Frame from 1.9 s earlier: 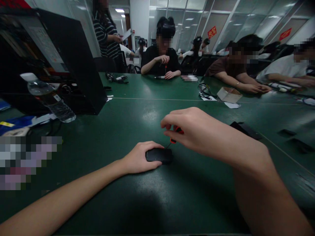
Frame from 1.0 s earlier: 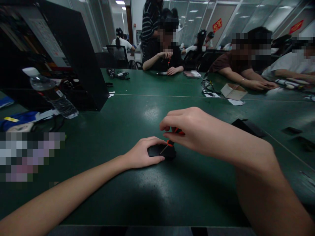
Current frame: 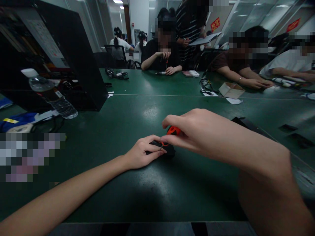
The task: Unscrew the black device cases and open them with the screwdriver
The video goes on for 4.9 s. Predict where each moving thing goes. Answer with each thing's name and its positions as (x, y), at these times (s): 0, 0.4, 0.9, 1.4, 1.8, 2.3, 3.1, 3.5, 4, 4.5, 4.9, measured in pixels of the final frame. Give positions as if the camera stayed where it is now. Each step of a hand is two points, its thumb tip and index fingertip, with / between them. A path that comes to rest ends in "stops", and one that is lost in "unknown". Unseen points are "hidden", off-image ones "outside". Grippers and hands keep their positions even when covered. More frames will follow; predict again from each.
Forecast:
orange-handled screwdriver: (170, 135) (174, 140) (199, 141) (186, 144) (181, 142) (175, 143) (170, 141) (171, 142) (171, 141) (174, 137) (168, 140)
black device case with circuit board: (164, 152) (163, 153) (163, 154) (164, 154) (164, 155) (162, 155) (161, 155) (162, 154) (161, 153) (152, 150) (152, 150)
black case cover: (163, 149) (162, 150) (162, 151) (162, 150) (163, 150) (162, 149) (161, 149) (162, 149) (160, 148) (154, 135) (141, 125)
left hand: (163, 153)/(167, 155) (161, 152)/(168, 152) (165, 156)/(166, 145) (165, 156)/(165, 146) (167, 158)/(165, 146) (166, 156)/(165, 145) (166, 156)/(165, 143) (166, 158)/(166, 144) (166, 156)/(165, 143) (154, 133)/(157, 134) (133, 117)/(146, 128)
right hand: (165, 140)/(168, 136) (174, 135)/(184, 137) (202, 131)/(215, 142) (184, 134)/(191, 144) (178, 134)/(185, 144) (173, 140)/(180, 145) (170, 139)/(176, 146) (171, 140)/(176, 145) (171, 137)/(179, 146) (175, 134)/(176, 137) (172, 138)/(170, 137)

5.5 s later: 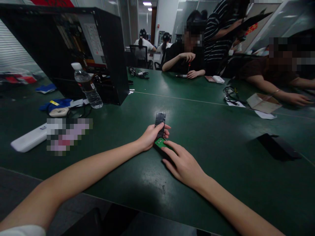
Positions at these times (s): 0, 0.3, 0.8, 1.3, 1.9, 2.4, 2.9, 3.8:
black device case with circuit board: (163, 149) (166, 159) (312, 182) outside stops
black case cover: (160, 125) (161, 125) (171, 133) (173, 141) (179, 140) (180, 141) (180, 144) (197, 134)
left hand: (167, 121)/(170, 128) (168, 123)/(171, 130) (174, 137)/(177, 141) (178, 147)/(180, 140) (78, 117)/(79, 114) (77, 127)/(80, 122) (57, 151)/(57, 141) (65, 151)/(59, 141)
right hand: (166, 159)/(161, 148) (177, 171)/(168, 161) (305, 182)/(309, 169) (180, 151)/(175, 145) (185, 144)/(180, 143) (186, 145)/(180, 145) (186, 148)/(180, 147) (204, 130)/(190, 129)

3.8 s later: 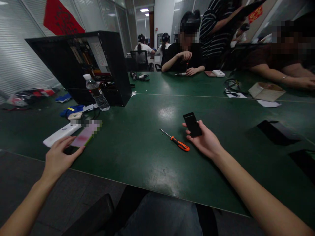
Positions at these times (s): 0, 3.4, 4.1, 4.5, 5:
orange-handled screwdriver: (177, 142) (177, 142) (178, 145) (188, 120) (188, 111)
black device case with circuit board: (278, 134) (251, 123) (168, 130) stops
black case cover: (280, 130) (252, 119) (168, 128) stops
left hand: (83, 145)/(78, 137) (167, 125)/(156, 129) (171, 132)/(172, 125) stops
right hand: (197, 120)/(186, 121) (243, 123)/(248, 123) (178, 147)/(181, 147) (181, 119)/(186, 119) (183, 106)/(187, 107)

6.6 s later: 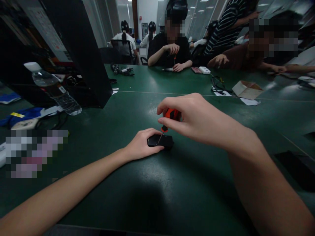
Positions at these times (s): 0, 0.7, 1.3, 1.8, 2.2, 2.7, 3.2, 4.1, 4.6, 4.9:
orange-handled screwdriver: (166, 123) (163, 131) (164, 129) (169, 124) (174, 130) hidden hidden (194, 138) (190, 138) (192, 139)
left hand: (163, 148)/(164, 136) (158, 139)/(164, 141) (159, 141)/(162, 143) (159, 141)/(163, 143) (160, 143)/(163, 142) (164, 147)/(165, 139) (171, 147)/(164, 139) (170, 150)/(165, 138) stops
right hand: (161, 120)/(157, 117) (159, 123)/(151, 123) (165, 129)/(158, 131) (160, 126)/(159, 119) (165, 132)/(154, 128) (149, 124)/(155, 123) (167, 133)/(179, 137) (194, 132)/(206, 140) (190, 133)/(206, 142) (185, 130)/(196, 143)

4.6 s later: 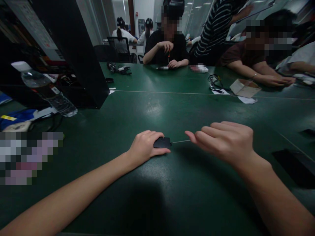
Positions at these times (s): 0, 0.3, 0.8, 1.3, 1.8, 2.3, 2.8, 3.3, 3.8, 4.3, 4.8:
orange-handled screwdriver: (190, 140) (191, 140) (190, 141) (187, 138) (181, 142) (175, 140) (173, 139) (172, 138) (170, 139) (173, 138) (175, 137)
left hand: (169, 152)/(164, 139) (169, 152)/(163, 138) (168, 150)/(162, 138) (168, 150)/(162, 138) (168, 151)/(163, 139) (169, 153)/(166, 140) (160, 152)/(162, 134) stops
right hand: (189, 135)/(205, 143) (184, 131)/(195, 144) (189, 131)/(201, 141) (184, 131)/(189, 141) (178, 135)/(182, 143) (175, 137)/(178, 140) (174, 140)/(175, 139) (174, 141)/(171, 138) (172, 143)/(168, 140) (175, 141)/(171, 140) (176, 140)/(173, 137)

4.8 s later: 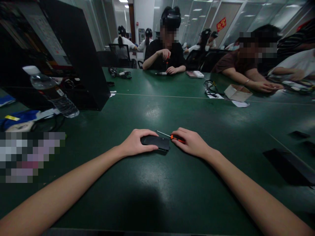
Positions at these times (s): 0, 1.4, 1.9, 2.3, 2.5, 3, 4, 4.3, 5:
black device case with circuit board: (156, 146) (154, 144) (154, 144) (154, 146) (154, 146) (152, 145) (249, 130) (253, 136) (253, 136)
black case cover: (156, 142) (154, 140) (153, 141) (157, 136) (158, 134) (151, 129) (152, 129) (161, 139) (258, 121)
left hand: (158, 149)/(159, 138) (158, 149)/(158, 138) (157, 149)/(156, 139) (154, 137)/(156, 133) (152, 130)/(153, 131) (147, 122)/(146, 123) (147, 123)/(147, 125) (155, 139)/(160, 138) (159, 142)/(164, 143)
right hand: (174, 140)/(171, 137) (165, 151)/(159, 142) (164, 151)/(158, 143) (168, 140)/(163, 140) (168, 138)/(172, 147) (156, 156)/(154, 140) (244, 127)/(259, 130) (189, 130)/(184, 121) (248, 120)/(255, 120)

